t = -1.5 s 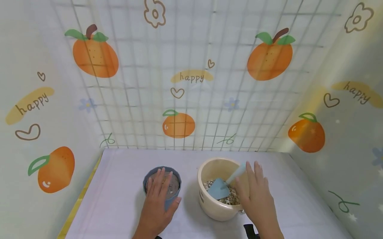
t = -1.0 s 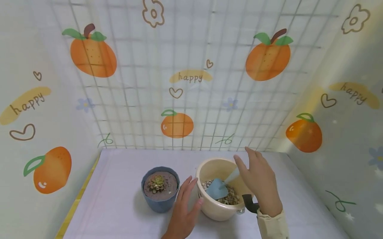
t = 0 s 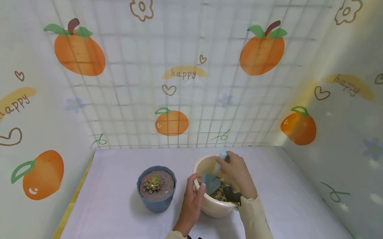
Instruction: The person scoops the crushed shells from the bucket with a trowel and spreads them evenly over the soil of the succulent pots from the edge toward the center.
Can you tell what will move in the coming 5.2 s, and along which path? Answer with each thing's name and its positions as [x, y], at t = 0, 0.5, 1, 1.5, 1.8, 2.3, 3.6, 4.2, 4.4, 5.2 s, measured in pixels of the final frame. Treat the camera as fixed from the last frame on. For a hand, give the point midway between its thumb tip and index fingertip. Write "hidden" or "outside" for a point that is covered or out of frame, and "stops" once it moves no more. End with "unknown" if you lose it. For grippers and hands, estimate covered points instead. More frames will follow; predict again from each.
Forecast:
light blue plastic trowel: [214, 175] [218, 166] [214, 173] [213, 178] [212, 179] [212, 180] [220, 174] [221, 174] [221, 173] [222, 169]
left hand: [214, 176] [214, 176] [213, 176] [213, 176] [213, 177] [213, 177] [213, 176] [213, 176] [213, 176] [206, 171]
right hand: [229, 158] [230, 149] [229, 158] [227, 160] [228, 159] [229, 161] [242, 148] [245, 147] [245, 147] [248, 142]

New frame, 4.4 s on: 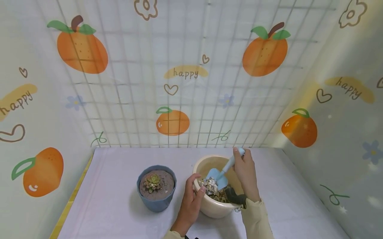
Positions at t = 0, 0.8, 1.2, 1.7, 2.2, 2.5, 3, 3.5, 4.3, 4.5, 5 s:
light blue plastic trowel: [221, 174] [223, 169] [215, 159] [194, 159] [184, 167] stops
left hand: [213, 177] [207, 171] [194, 167] [166, 162] [155, 167] [158, 170] stops
right hand: [246, 148] [250, 143] [240, 134] [218, 135] [209, 144] [209, 145] [210, 145] [210, 145] stops

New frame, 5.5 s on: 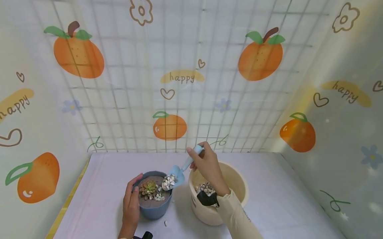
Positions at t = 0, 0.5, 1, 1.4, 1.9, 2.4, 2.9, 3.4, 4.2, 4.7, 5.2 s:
light blue plastic trowel: [181, 171] [180, 170] [179, 169] [179, 166] [179, 164] [181, 163] [190, 158] [214, 157] [221, 172] [211, 179] [207, 188]
left hand: [153, 176] [154, 176] [154, 176] [154, 177] [154, 177] [154, 177] [156, 172] [185, 173] [212, 182] stops
right hand: [203, 148] [201, 149] [201, 149] [201, 148] [204, 146] [205, 145] [219, 138] [244, 139] [242, 148] [223, 160] [222, 168]

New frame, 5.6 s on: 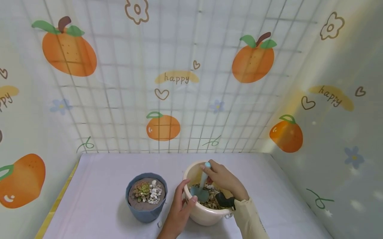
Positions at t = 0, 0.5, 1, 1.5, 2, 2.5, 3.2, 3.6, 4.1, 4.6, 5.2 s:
light blue plastic trowel: [201, 187] [206, 186] [208, 184] [212, 180] [218, 175] [210, 173] [186, 166] [179, 168] stops
right hand: [215, 168] [220, 160] [226, 154] [232, 151] [241, 150] [234, 147] [211, 142] [206, 143] [203, 145] stops

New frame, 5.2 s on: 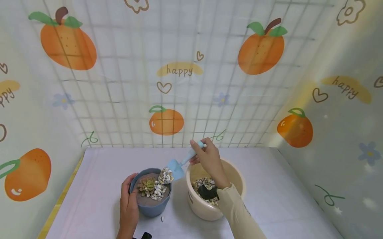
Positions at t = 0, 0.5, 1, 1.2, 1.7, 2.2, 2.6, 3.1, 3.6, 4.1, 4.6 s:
light blue plastic trowel: [181, 165] [180, 164] [180, 163] [179, 163] [179, 162] [177, 162] [176, 161] [175, 161] [175, 161] [174, 160] [178, 154]
blue pot with succulent: [151, 192] [153, 193] [153, 192] [153, 192] [154, 192] [155, 194] [156, 195] stops
left hand: [149, 178] [152, 176] [149, 178] [149, 178] [151, 176] [153, 175] [155, 174] [154, 176] [154, 175] stops

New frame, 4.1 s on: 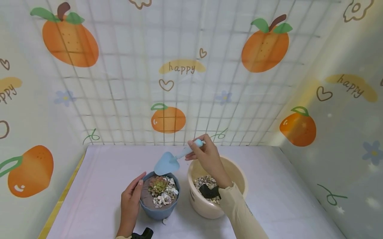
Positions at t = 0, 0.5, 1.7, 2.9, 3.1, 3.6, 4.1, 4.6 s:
light blue plastic trowel: [176, 158] [180, 153] [215, 163] [210, 179] [209, 180] [209, 182] [209, 182] [210, 177]
left hand: [158, 173] [157, 172] [204, 173] stops
right hand: [203, 141] [211, 136] [224, 142] [220, 160] [219, 160] [219, 160] [218, 160] [223, 148]

